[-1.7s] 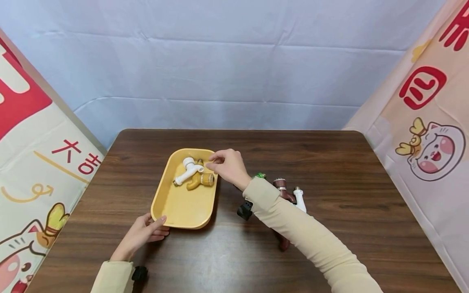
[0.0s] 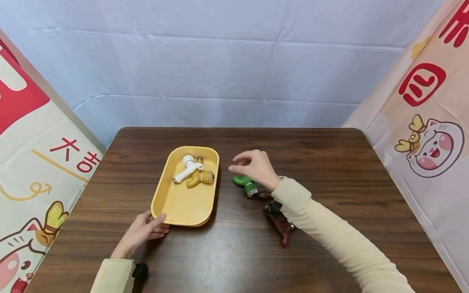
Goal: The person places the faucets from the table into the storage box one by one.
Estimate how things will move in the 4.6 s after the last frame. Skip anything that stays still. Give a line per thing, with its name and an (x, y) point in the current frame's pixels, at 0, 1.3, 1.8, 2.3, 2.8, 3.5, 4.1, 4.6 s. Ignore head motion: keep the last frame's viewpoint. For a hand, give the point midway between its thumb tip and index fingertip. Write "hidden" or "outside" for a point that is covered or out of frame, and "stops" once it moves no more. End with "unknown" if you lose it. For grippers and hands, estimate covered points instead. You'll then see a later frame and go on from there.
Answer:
right hand: (236, 165) (253, 174) (255, 178) (254, 183) (255, 189) (253, 193) (255, 189) (254, 184)

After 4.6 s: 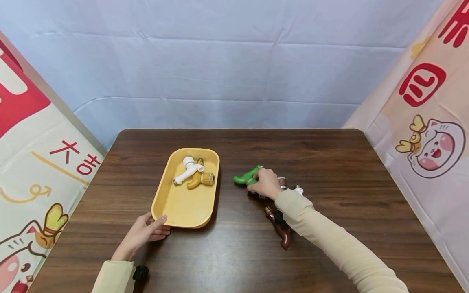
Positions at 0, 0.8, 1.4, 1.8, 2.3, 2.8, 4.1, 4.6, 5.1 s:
green faucet: (248, 177) (252, 172) (254, 171) (255, 170) (256, 167) (254, 164) (246, 163) (242, 162) (237, 162)
right hand: (254, 186) (260, 177) (263, 176) (265, 176) (267, 171) (266, 170) (258, 169) (255, 168) (249, 168)

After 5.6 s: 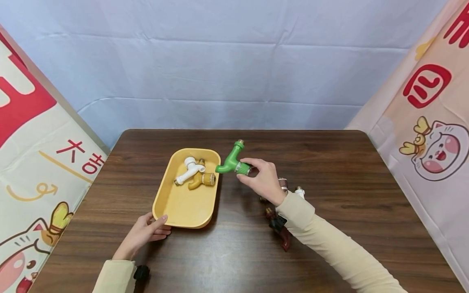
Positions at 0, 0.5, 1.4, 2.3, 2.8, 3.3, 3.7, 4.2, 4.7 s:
green faucet: (232, 163) (226, 162) (216, 162) (206, 165) (201, 166) (198, 164) (195, 166) (191, 164) (189, 164)
right hand: (244, 168) (238, 168) (228, 167) (218, 169) (213, 169) (210, 166) (206, 168) (202, 166) (200, 163)

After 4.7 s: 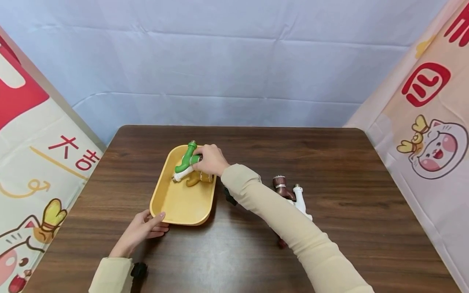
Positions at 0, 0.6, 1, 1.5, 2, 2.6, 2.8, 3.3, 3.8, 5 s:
green faucet: (187, 161) (183, 161) (181, 160) (179, 160) (181, 162) (181, 164) (180, 164) (180, 165) (179, 171) (181, 172)
right hand: (198, 161) (194, 160) (192, 161) (188, 162) (189, 162) (187, 163) (187, 165) (188, 167) (189, 165) (188, 162)

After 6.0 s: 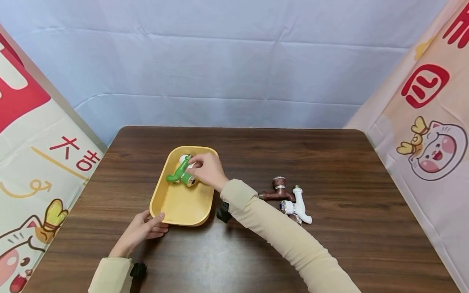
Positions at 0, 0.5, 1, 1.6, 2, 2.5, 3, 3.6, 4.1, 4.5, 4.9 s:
right hand: (193, 167) (194, 168) (197, 173) (202, 176) (205, 178) (209, 181) (216, 181) (223, 183) (231, 185) (238, 186) (246, 188)

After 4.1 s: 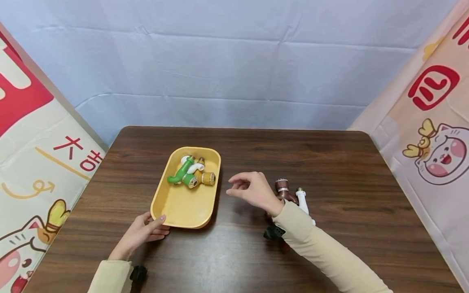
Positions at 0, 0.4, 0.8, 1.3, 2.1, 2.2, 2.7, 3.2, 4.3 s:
right hand: (233, 187) (239, 188) (248, 190) (257, 192) (275, 194) (277, 194) (289, 197) (295, 209) (300, 225)

